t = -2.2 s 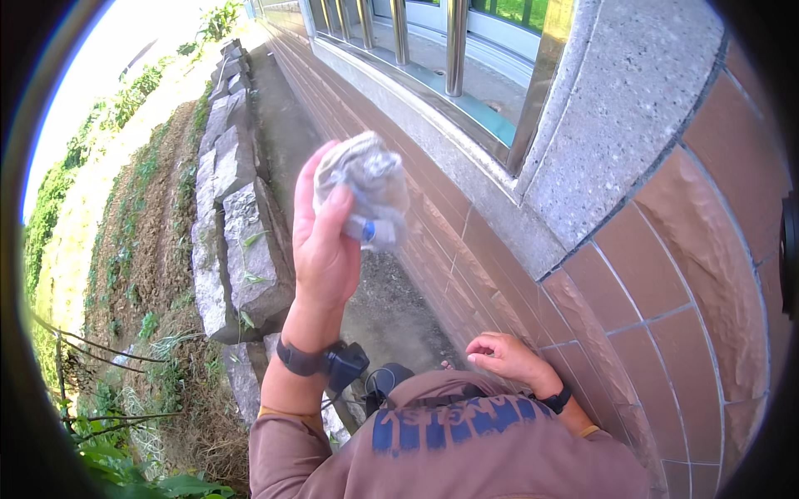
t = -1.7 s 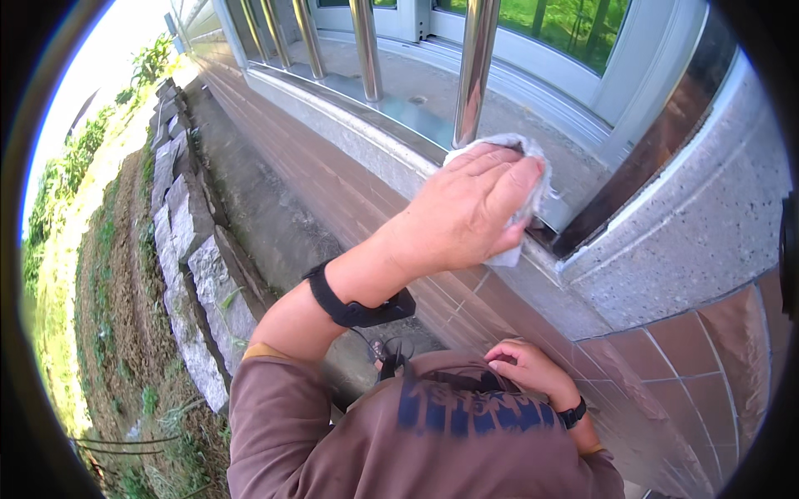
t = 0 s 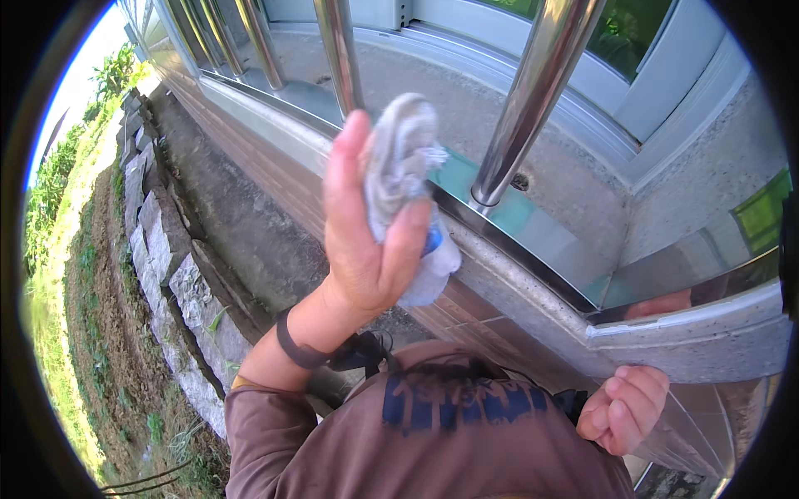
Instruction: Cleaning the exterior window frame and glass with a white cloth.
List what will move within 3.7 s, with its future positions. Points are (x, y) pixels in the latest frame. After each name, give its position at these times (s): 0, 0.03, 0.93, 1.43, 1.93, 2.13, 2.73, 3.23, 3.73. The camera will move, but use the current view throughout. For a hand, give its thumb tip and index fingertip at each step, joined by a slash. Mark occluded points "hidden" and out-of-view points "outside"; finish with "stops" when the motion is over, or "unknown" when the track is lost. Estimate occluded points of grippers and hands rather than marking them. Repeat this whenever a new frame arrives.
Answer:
white cloth with blue stripe: (409, 193) (472, 199) (390, 200) (387, 208) (456, 211) (510, 262) outside outside (341, 60)
left hand: (454, 219)/(437, 137) (472, 220)/(485, 140) (384, 153)/(391, 104) (370, 173)/(385, 120) (485, 279)/(505, 250) (540, 330)/(570, 313) unknown
right hand: (601, 413)/(614, 404) (602, 412)/(614, 404) (603, 404)/(612, 399) (602, 413)/(612, 406) (605, 413)/(616, 405) (606, 415)/(621, 404) (590, 387)/(604, 385) (572, 375)/(583, 381) (564, 388)/(575, 391)

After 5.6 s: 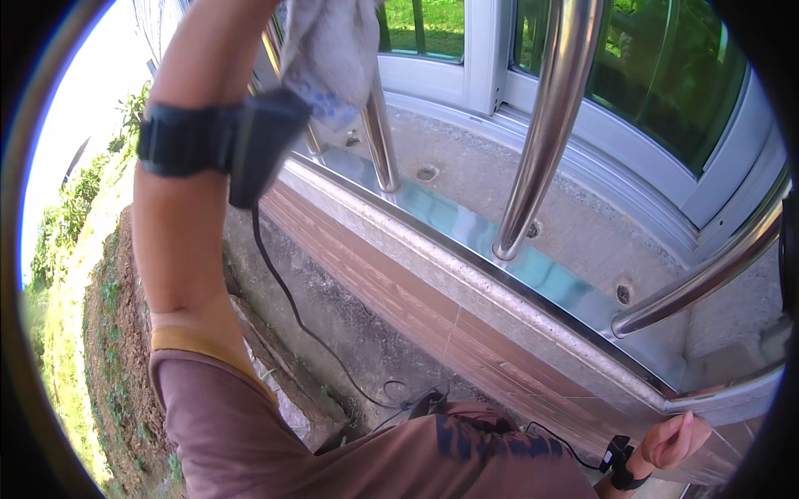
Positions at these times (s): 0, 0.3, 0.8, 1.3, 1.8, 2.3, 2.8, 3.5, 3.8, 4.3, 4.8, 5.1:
white cloth with blue stripe: hidden (374, 167) (360, 192) (363, 170) (305, 176) (317, 165) (312, 151) (284, 139) (265, 153) (238, 180) (261, 103) (260, 178)
right hand: (687, 420)/(697, 415) (692, 416)/(698, 412) (648, 401)/(659, 389) (672, 325)/(711, 330) (692, 332)/(731, 359) (688, 335)/(730, 362) (697, 344)/(730, 364) (716, 381)/(741, 393) (716, 381)/(741, 395) (713, 381)/(745, 389) (716, 381)/(741, 391) (707, 377)/(735, 385)

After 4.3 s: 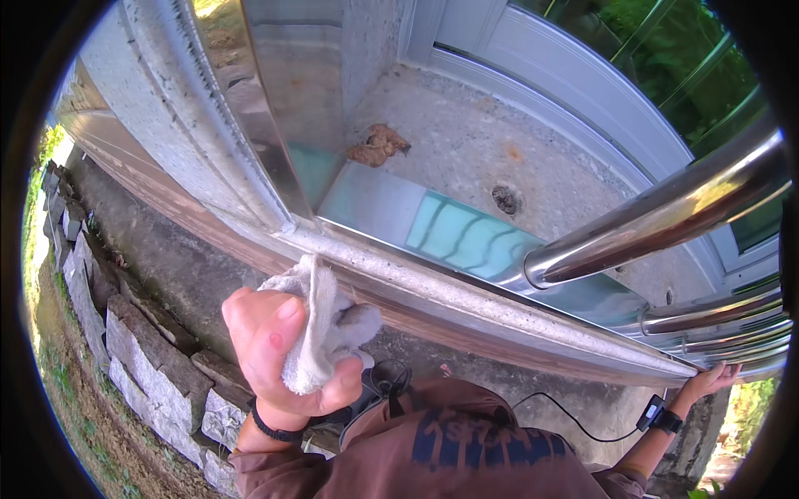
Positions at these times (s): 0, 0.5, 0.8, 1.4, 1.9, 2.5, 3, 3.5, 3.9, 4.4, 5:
white cloth with blue stripe: (325, 324) (479, 110) (315, 266) (296, 234) (244, 444) (409, 238) (342, 272) (416, 287) (570, 287) (548, 284) (449, 293)
dry brown leaf: (378, 145) hidden hidden hidden (285, 356) hidden hidden hidden hidden hidden hidden
left hand: (349, 347)/(289, 302) (428, 117)/(478, 49) (374, 95)/(381, 80) (378, 113)/(377, 87) (220, 328)/(208, 256) (466, 140)/(426, 38) (255, 207)/(212, 106) (381, 292)/(381, 247) (563, 303)/(583, 256) (530, 296)/(563, 267) (465, 213)/(388, 87)

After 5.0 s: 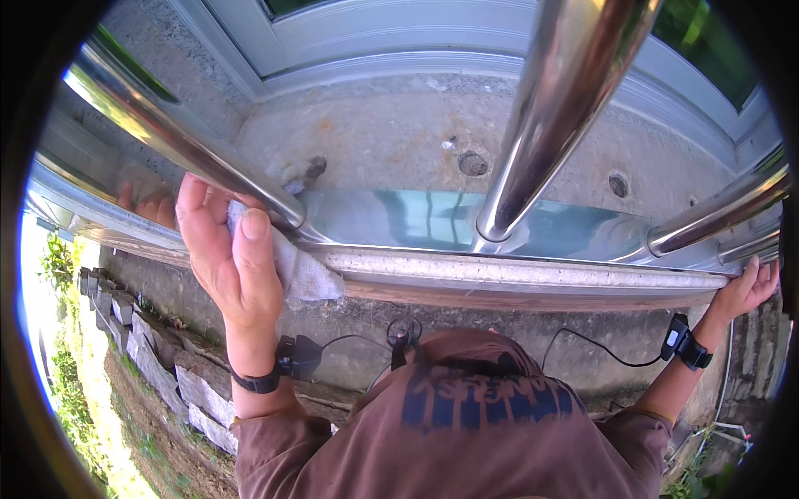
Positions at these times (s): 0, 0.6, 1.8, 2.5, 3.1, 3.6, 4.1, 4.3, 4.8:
white cloth with blue stripe: (287, 256) (261, 241) (343, 261) (377, 282) (495, 265) (588, 253) (651, 237) (646, 239) (711, 267)
left hand: (245, 205)/(200, 161) (262, 234)/(207, 225) (437, 144)/(439, 90) (374, 153)/(368, 93) (505, 276)/(527, 287) (588, 290)/(636, 290) (615, 301)/(656, 253) (581, 287)/(640, 260) (299, 226)/(282, 193)
right hand: (756, 257)/(770, 255) (756, 252)/(772, 250) (751, 244)/(770, 243) (755, 247)/(772, 243) (759, 250)/(774, 239) (745, 248)/(773, 248) (603, 325)/(659, 279) (626, 288)/(657, 272) (734, 276)/(740, 265)

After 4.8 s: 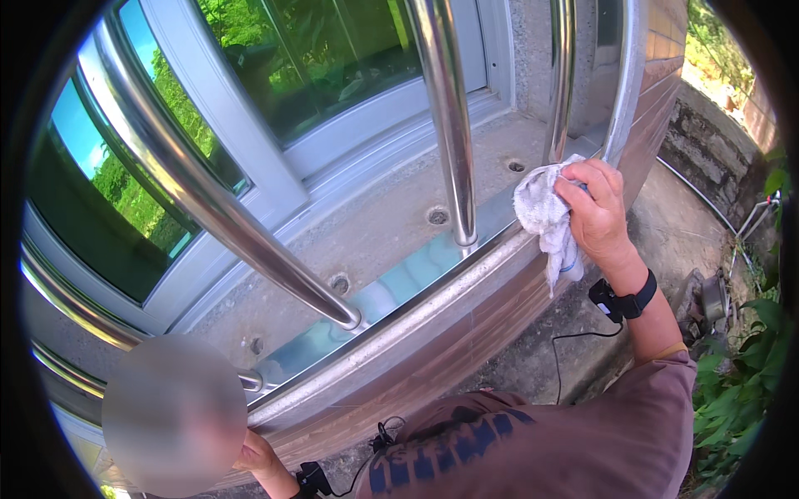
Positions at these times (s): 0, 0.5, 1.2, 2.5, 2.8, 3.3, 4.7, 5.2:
white cloth with blue stripe: (549, 212) (585, 210) (421, 325) (346, 362) (347, 364) (263, 403) hidden (200, 388)
left hand: (221, 415)/(200, 401) (237, 414)/(221, 396) (239, 433)/(227, 433) (259, 429)/(212, 417) (256, 434)/(216, 423) (264, 476)/(260, 468) (296, 449)/(294, 443) (308, 446)/(307, 442)
right hand: (584, 189)/(576, 176) (600, 203)/(595, 173) (448, 331)/(416, 330) (363, 361)/(337, 362) (357, 367)/(335, 359) (284, 411)/(255, 407) unknown

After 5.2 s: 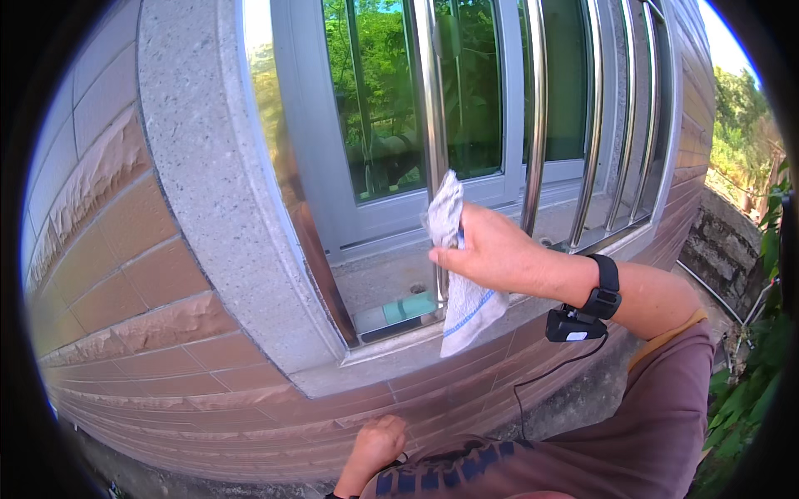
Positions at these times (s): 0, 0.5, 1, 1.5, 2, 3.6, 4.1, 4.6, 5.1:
white cloth with blue stripe: (462, 268) (520, 8) (515, 83) (588, 221) (557, 36) (600, 185) (649, 149) (642, 161) (640, 222)
left hand: (401, 429)/(402, 424) (413, 431)/(412, 426) (407, 430)/(405, 431) (439, 419)/(441, 414) (438, 419)/(439, 414) (476, 414)/(475, 411) (482, 413)/(479, 413) stops
right hand: (439, 228)/(443, 205) outside (508, 0)/(516, 6) (579, 157)/(574, 160) outside (599, 143)/(595, 144) (658, 66)/(657, 66) (636, 110)/(635, 109) (624, 213)/(631, 208)

